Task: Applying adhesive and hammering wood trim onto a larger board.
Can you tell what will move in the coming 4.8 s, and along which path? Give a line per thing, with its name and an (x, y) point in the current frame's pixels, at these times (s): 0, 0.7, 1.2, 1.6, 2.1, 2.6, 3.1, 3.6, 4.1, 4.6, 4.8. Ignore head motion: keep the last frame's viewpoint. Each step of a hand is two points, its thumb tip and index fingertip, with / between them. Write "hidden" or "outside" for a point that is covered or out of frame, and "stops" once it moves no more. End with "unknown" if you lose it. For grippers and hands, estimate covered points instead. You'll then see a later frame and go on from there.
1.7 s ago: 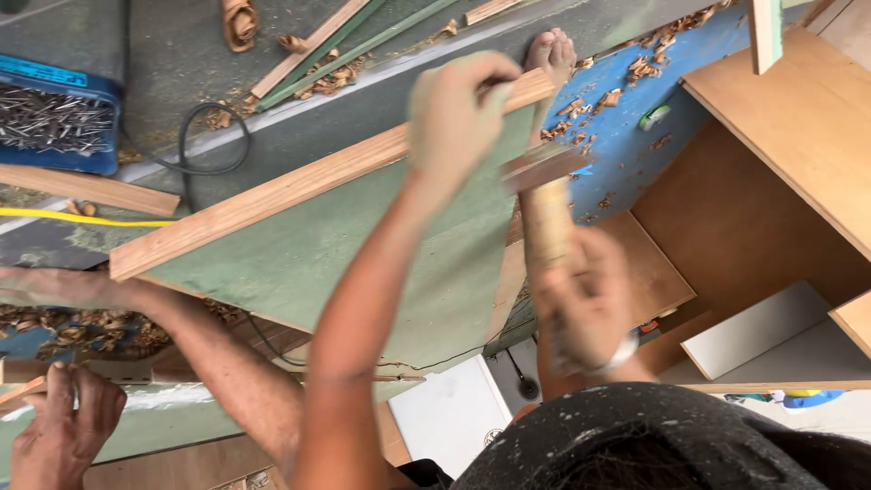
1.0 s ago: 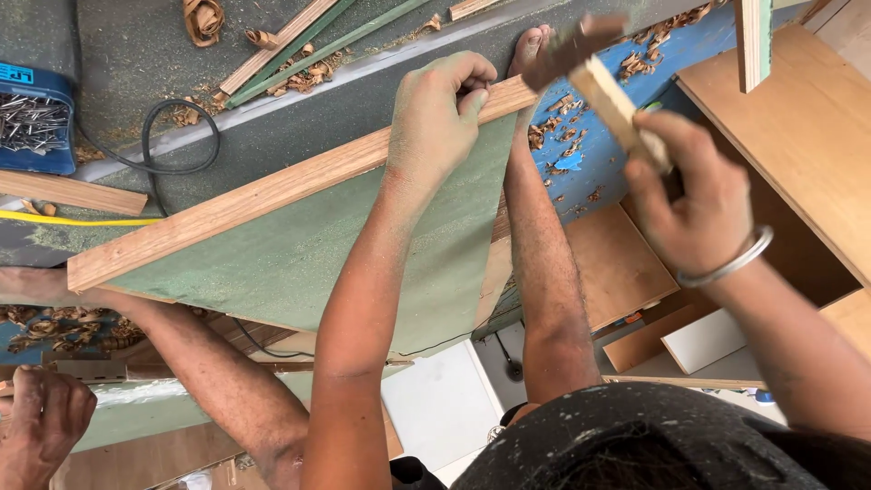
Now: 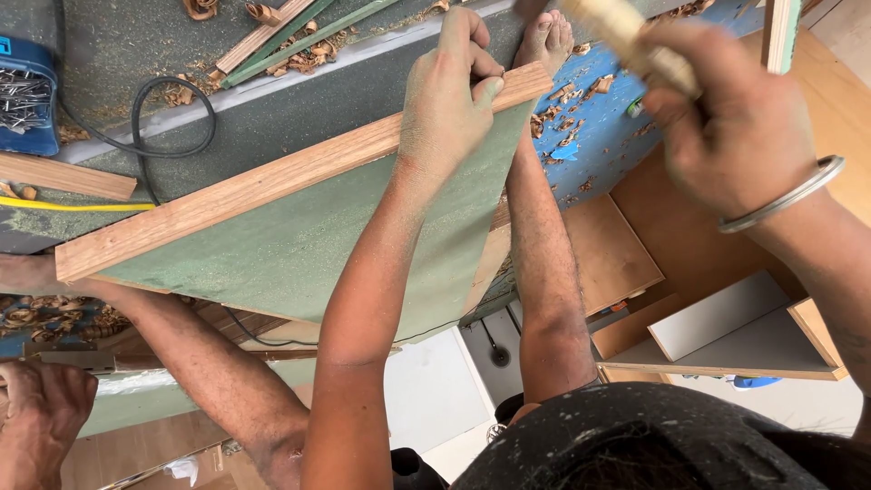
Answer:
wooden-handled hammer: (631, 38) (673, 43) (603, 92) (614, 48) (596, 52) (615, 42) (581, 89) (592, 52) (568, 120) (397, 286) (382, 283)
left hand: (497, 75)/(482, 42) (499, 105)/(481, 25) (487, 106)/(467, 28) (492, 106)/(470, 35) (489, 105)/(466, 38) (489, 112)/(459, 34) (493, 108)/(456, 31) (498, 111)/(446, 11) (496, 106)/(459, 9) (113, 120)/(83, 94) outside
right hand: (649, 101)/(641, 47) (662, 77)/(672, 20) (649, 106)/(631, 47) (636, 101)/(630, 53) (634, 88)/(643, 31) (622, 106)/(612, 56) (622, 98)/(620, 57) (609, 114)/(596, 66) (558, 192)/(573, 145) (396, 321)/(401, 296) (386, 319)/(390, 290)

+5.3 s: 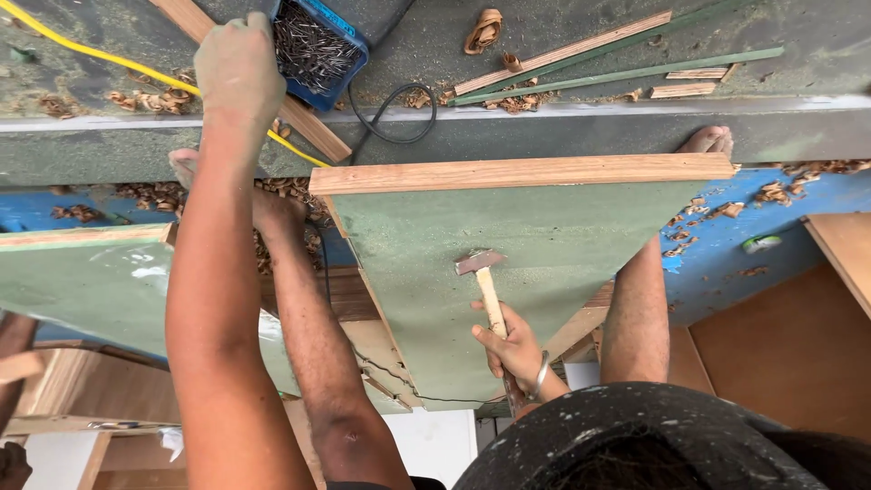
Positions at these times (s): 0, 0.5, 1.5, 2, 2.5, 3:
wooden-handled hammer: (493, 310) (542, 327) (552, 321) (566, 323) (584, 328) (587, 316)
blue box of nails: (316, 52) (378, 167) (485, 302) (504, 303) (526, 301) (528, 293)
left hand: (256, 57)/(254, 37) (326, 192)/(325, 162) (844, 17)/outside outside outside outside
right hand: (475, 331)/(476, 306) (509, 324)/(508, 312) (522, 329)/(524, 303) (541, 332)/(545, 303) (565, 329)/(566, 306) (569, 326)/(569, 307)

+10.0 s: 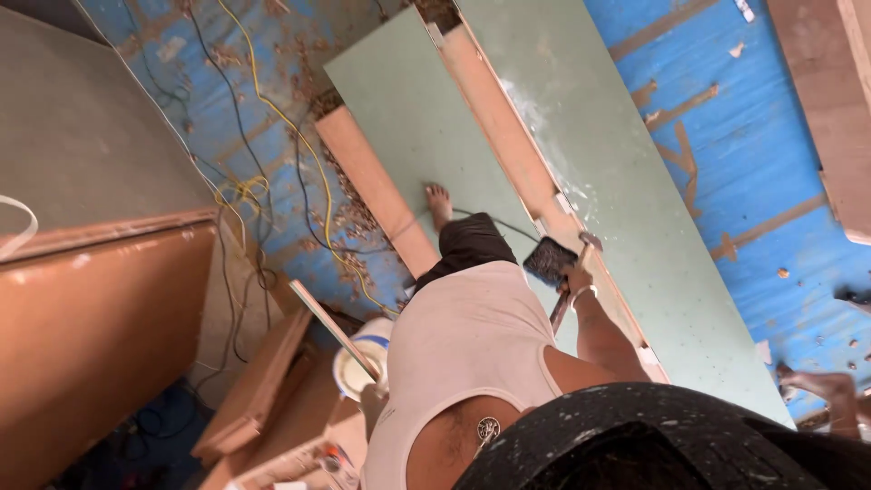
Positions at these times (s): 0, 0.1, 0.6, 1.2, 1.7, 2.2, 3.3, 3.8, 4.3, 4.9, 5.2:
wooden-handled hammer: (570, 282) (550, 247) (478, 151) (408, 149) (399, 61) (399, 85) (418, 84) (418, 86) (417, 71) (410, 109) (388, 51)
blue box of nails: (550, 261) (530, 223) (466, 139) (408, 147) (388, 73) (395, 92) (401, 97) (402, 100) (400, 78) stops
white glue bucket with blue handle: (367, 362) (353, 357) (256, 237) (124, 14) outside outside outside stops
green-sided wooden glue stick: (336, 333) (324, 317) (220, 162) outside outside outside outside stops
left hand: (363, 367)/(367, 360) (351, 348)/(354, 341) (229, 228)/(228, 222) (108, 30)/(95, 35) outside outside (346, 38)/(346, 38) (409, 12)/(412, 16) (385, 22)/(390, 15) (316, 73)/(319, 84) (318, 79)/(320, 83)
right hand: (556, 262)/(573, 246) (543, 229)/(562, 208) (476, 150)/(483, 151) (417, 160)/(423, 165) (397, 84)/(402, 87) (398, 101)/(401, 103) (408, 101)/(419, 103) (411, 104)/(415, 104) (411, 91)/(417, 90) (418, 123)/(419, 125) (384, 70)/(393, 62)

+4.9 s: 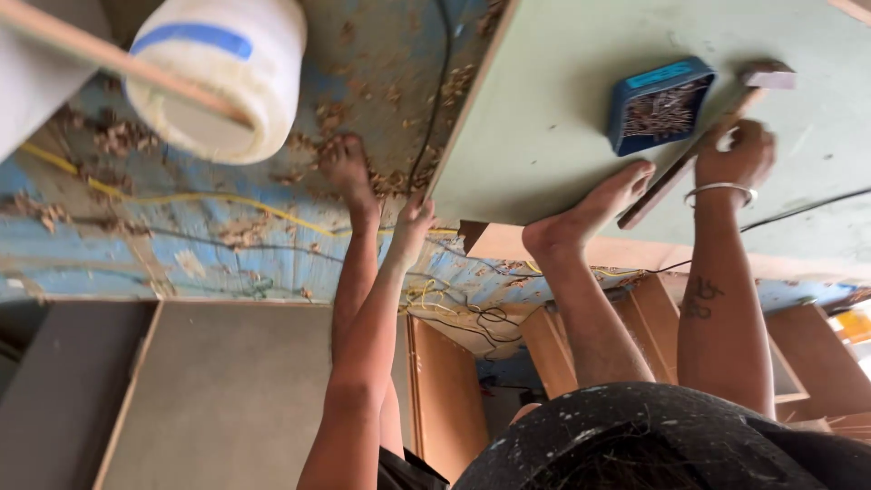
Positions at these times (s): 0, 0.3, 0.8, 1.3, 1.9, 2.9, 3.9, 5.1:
wooden-handled hammer: (705, 143) (664, 161) stops
left hand: (430, 201)/(432, 186) (426, 186)/(435, 188) (443, 151)/(453, 165) (461, 102)/(461, 128) (467, 101)/(475, 112) (469, 73)/(478, 97) (437, 160)/(439, 149) (419, 140)/(428, 150)
right hand: (712, 129)/(721, 138) (607, 131)/(628, 95) (490, 167)/(549, 86) (479, 166)/(553, 82) (485, 169)/(545, 85) (482, 169)/(548, 84) (488, 168)/(539, 85) (495, 180)/(540, 126)

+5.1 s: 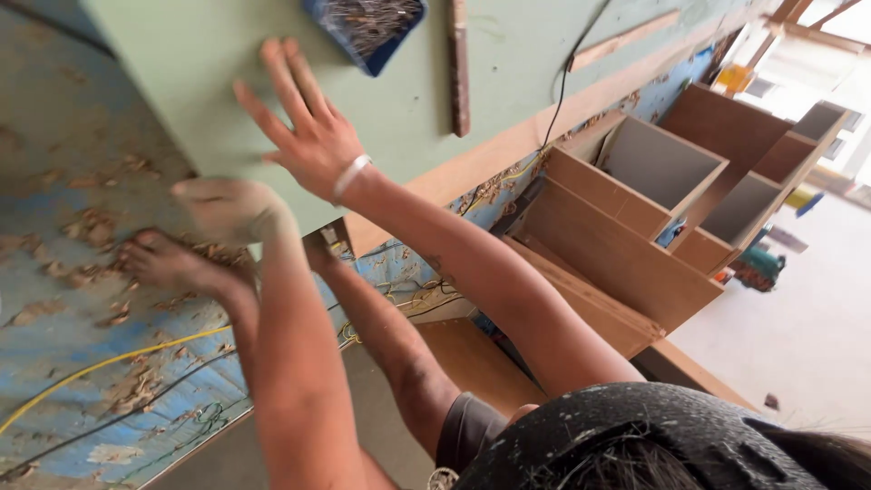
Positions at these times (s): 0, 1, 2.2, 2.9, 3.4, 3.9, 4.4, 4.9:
green-sided wooden glue stick: outside outside outside hidden hidden outside outside (1, 317)
long wooden trim strip: (623, 41) (603, 80) (304, 126) (304, 126) (306, 134) (302, 136) (303, 144) (295, 124)
left hand: (180, 181)/(211, 183) (165, 201)/(203, 207) (168, 191)/(196, 180) (255, 365)/(245, 344) (325, 299)/(333, 285) (310, 297)/(319, 283) stops
right hand: (291, 167)/(267, 81) (568, 113)/(577, 110) (373, 220)/(376, 216) unknown

